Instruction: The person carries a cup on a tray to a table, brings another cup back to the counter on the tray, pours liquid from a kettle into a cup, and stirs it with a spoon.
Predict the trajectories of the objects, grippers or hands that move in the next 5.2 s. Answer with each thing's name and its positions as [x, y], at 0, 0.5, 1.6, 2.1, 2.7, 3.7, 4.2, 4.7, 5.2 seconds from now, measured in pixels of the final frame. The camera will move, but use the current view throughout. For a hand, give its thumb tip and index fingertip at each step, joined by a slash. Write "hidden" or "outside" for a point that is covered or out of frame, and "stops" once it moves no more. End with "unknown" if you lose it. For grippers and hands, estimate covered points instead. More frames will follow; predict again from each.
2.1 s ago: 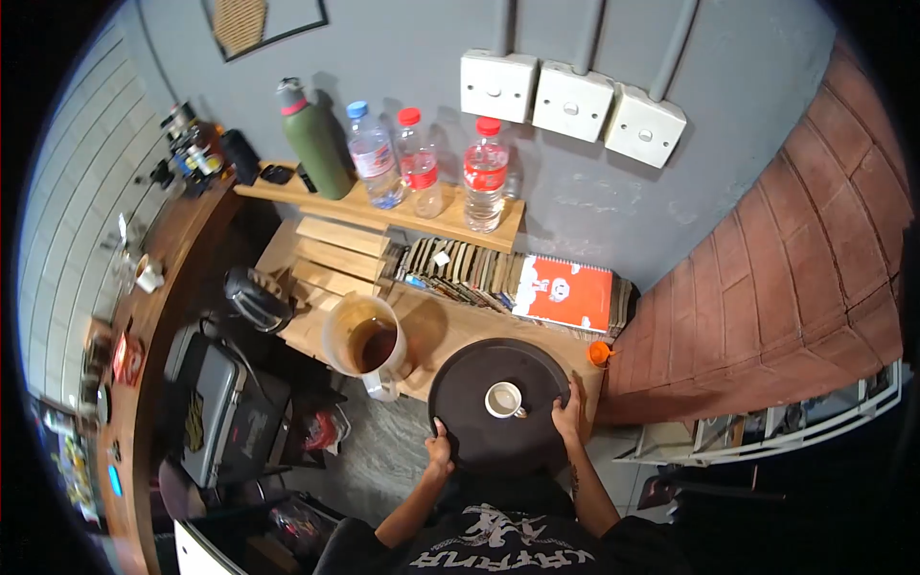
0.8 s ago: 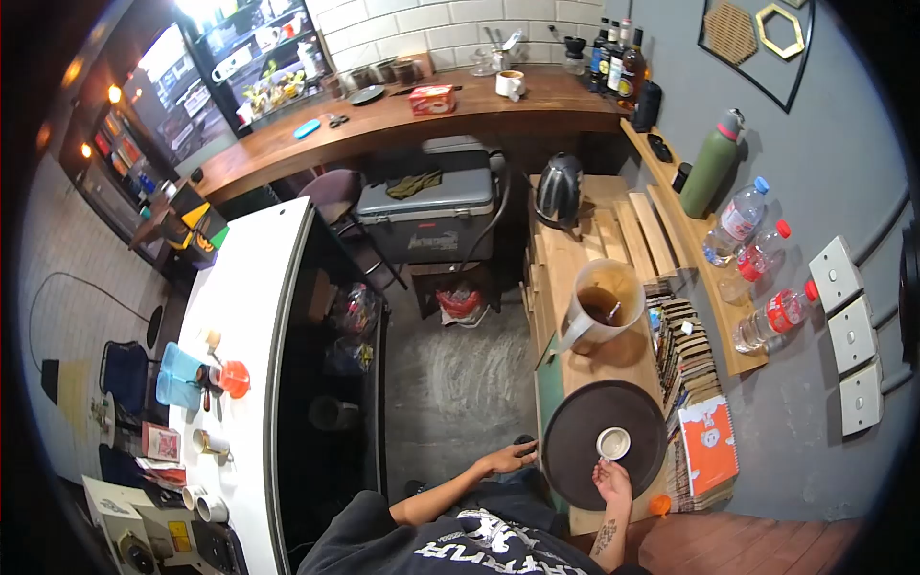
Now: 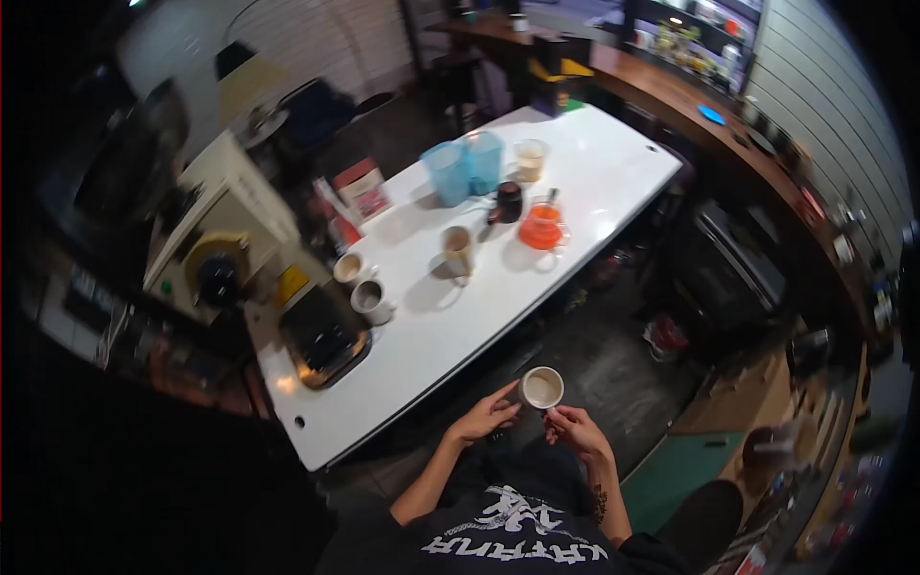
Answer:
small white cup with brown handle: [542, 388] [438, 361] [434, 301] [437, 296] [440, 289] [436, 289] [384, 290] [354, 279] [353, 275]
cream mug with beige interior: [351, 269] [351, 269] [352, 268] [369, 254] [407, 208] [419, 204] stops
white mug with gray interior: [371, 300] [371, 300] [371, 300] [371, 300] [371, 300] [397, 226] stops
left hand: [517, 409]/[516, 382] [433, 384]/[423, 369] [380, 268]/[339, 254] [383, 256]/[352, 240] [416, 218]/[397, 186] [406, 197]/[398, 179] [366, 299]/[365, 292] [367, 309]/[359, 301] [407, 286]/[396, 277]
right hand: [551, 410]/[545, 419] [457, 373]/[464, 387] [453, 306]/[459, 321] [458, 304]/[462, 318] [461, 300]/[464, 314] [454, 303]/[459, 316] [397, 307]/[409, 318] [362, 295]/[373, 302] [443, 288]/[443, 288]

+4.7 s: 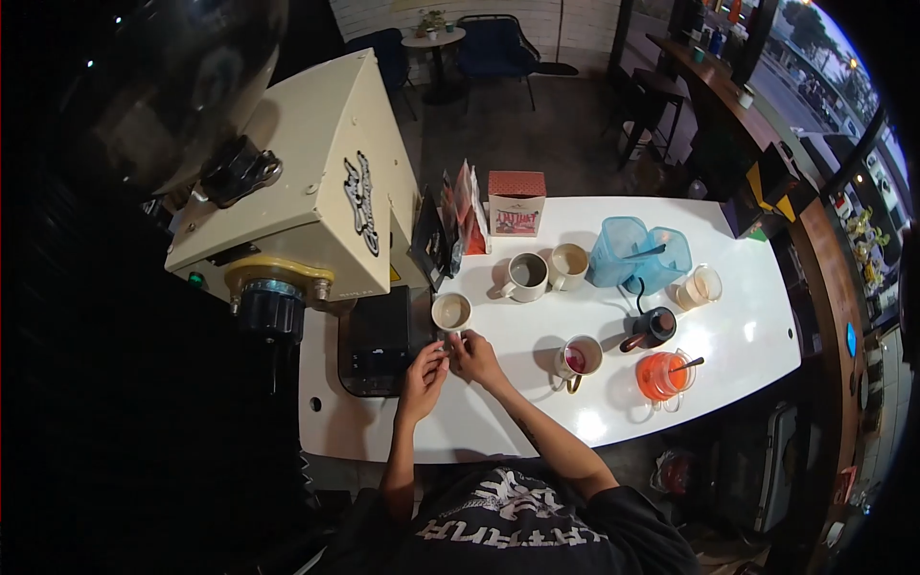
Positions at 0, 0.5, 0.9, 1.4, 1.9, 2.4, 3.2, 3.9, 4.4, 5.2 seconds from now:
gold-handled mug with pink contents: [579, 358] [579, 358] [580, 357] [566, 365] [557, 370] [555, 369] [578, 377] [609, 370] [607, 373] [596, 382]
black gooseneck kettle: [655, 326] [655, 326] [655, 326] [656, 327] [655, 323] [649, 336] [668, 363] [708, 356] [702, 359] [691, 369]
left hand: [448, 365]/[444, 346] [505, 372]/[499, 348] [600, 380]/[590, 324] [586, 384]/[575, 332] [578, 394]/[566, 342] [576, 389]/[563, 352] [595, 405]/[597, 363] [623, 397]/[634, 352] [623, 398]/[632, 353] [614, 408]/[620, 366]
right hand: [450, 335]/[457, 343] [540, 414]/[539, 404] [644, 382]/[660, 366] [626, 339]/[675, 329] [638, 346]/[679, 320] [637, 362]/[676, 331] [666, 406]/[699, 359] [705, 412]/[737, 355] [699, 413]/[721, 360] [690, 422]/[705, 370]

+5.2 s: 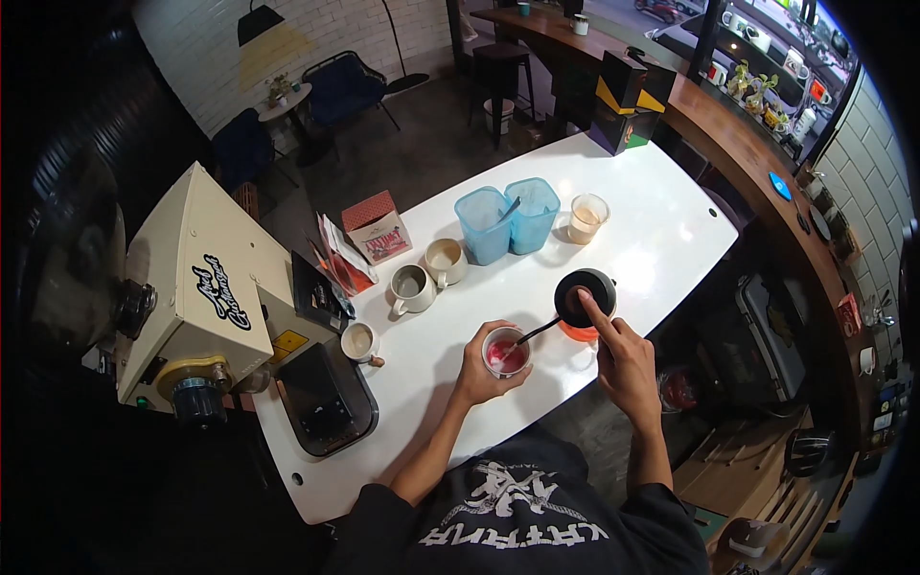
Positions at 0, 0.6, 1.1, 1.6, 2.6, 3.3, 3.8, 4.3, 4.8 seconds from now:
black gooseneck kettle: [585, 298] [587, 289] [582, 279] [580, 282] [578, 282] [580, 284] [570, 295] [567, 297] [564, 299]
right hand: [610, 348]/[586, 293] [611, 342]/[588, 284] [607, 330]/[584, 274] [607, 336]/[581, 279] [604, 336]/[577, 281] [605, 335]/[577, 283] [597, 342]/[565, 294] [594, 344]/[560, 297] [592, 346]/[557, 302]

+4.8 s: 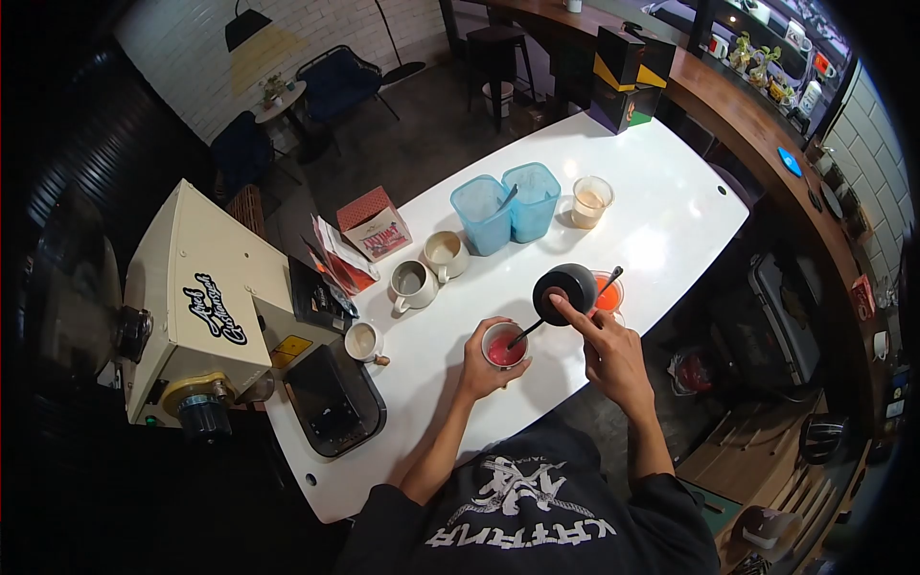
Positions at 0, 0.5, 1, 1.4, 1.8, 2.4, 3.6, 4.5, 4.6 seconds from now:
gold-handled mug with pink contents: [505, 346] [504, 346] [501, 348] [497, 349] [480, 357] [478, 366] [491, 360] [504, 355] [505, 353]
black gooseneck kettle: [565, 293] [566, 289] [559, 302] [557, 311] [551, 315] [539, 294] [544, 274] stops
left hand: [529, 359]/[511, 323] [529, 360]/[511, 323] [527, 363]/[509, 327] [523, 361]/[505, 326] [506, 368]/[486, 335] [503, 379]/[484, 345] [513, 377]/[500, 341] [523, 371]/[511, 335] [524, 370]/[513, 334]
right hand: [596, 341]/[557, 298] [598, 340]/[559, 293] [588, 346]/[556, 299] [581, 351]/[570, 296] [562, 352]/[570, 299] [541, 331]/[550, 279] [615, 289]/[625, 278] [613, 291]/[616, 286] [609, 304]/[612, 296]

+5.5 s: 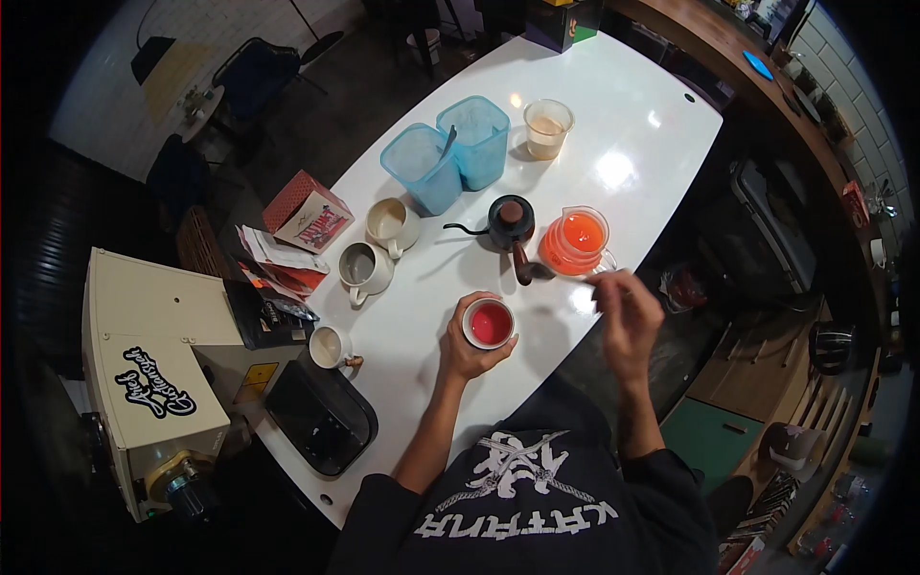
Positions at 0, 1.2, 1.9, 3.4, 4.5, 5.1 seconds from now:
metal spoon: [563, 277] [496, 318] [499, 325] hidden [500, 333] [501, 331]
left hand: [513, 338]/[490, 297] [512, 340]/[488, 297] [520, 349]/[490, 305] [515, 357]/[484, 312] [516, 349]/[484, 307] [517, 348]/[484, 309]
right hand: [604, 283]/[592, 281] [511, 332]/[499, 319] [524, 347]/[506, 329] [514, 363]/[487, 347] [526, 346]/[506, 334] [525, 347]/[506, 334]

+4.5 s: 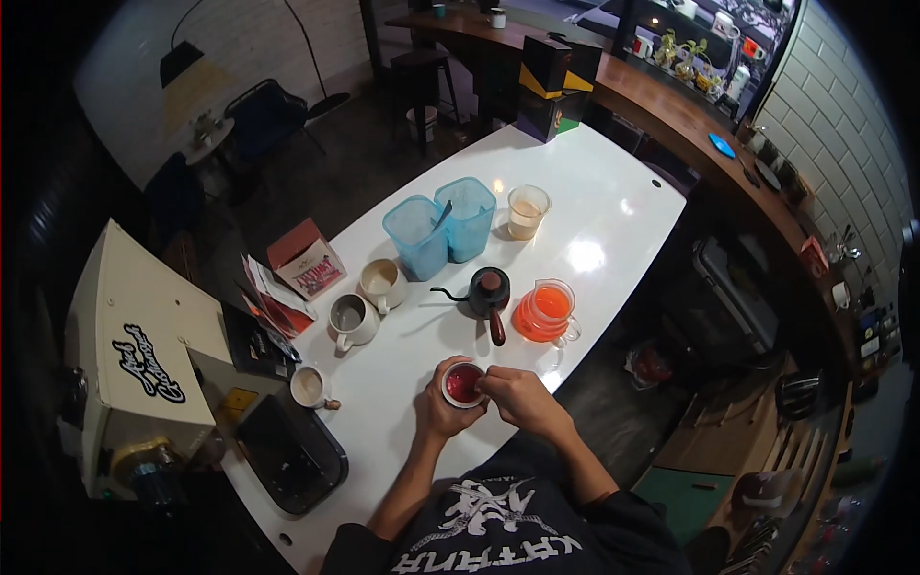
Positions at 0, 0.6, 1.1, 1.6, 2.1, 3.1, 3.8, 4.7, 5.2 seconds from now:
right hand: [499, 395]/[482, 383] [498, 395]/[482, 382] [490, 392]/[478, 375] [476, 405]/[464, 386] [483, 403]/[469, 384] [489, 408]/[473, 394] [475, 411]/[465, 394] [495, 391]/[482, 376] [484, 396]/[471, 379]

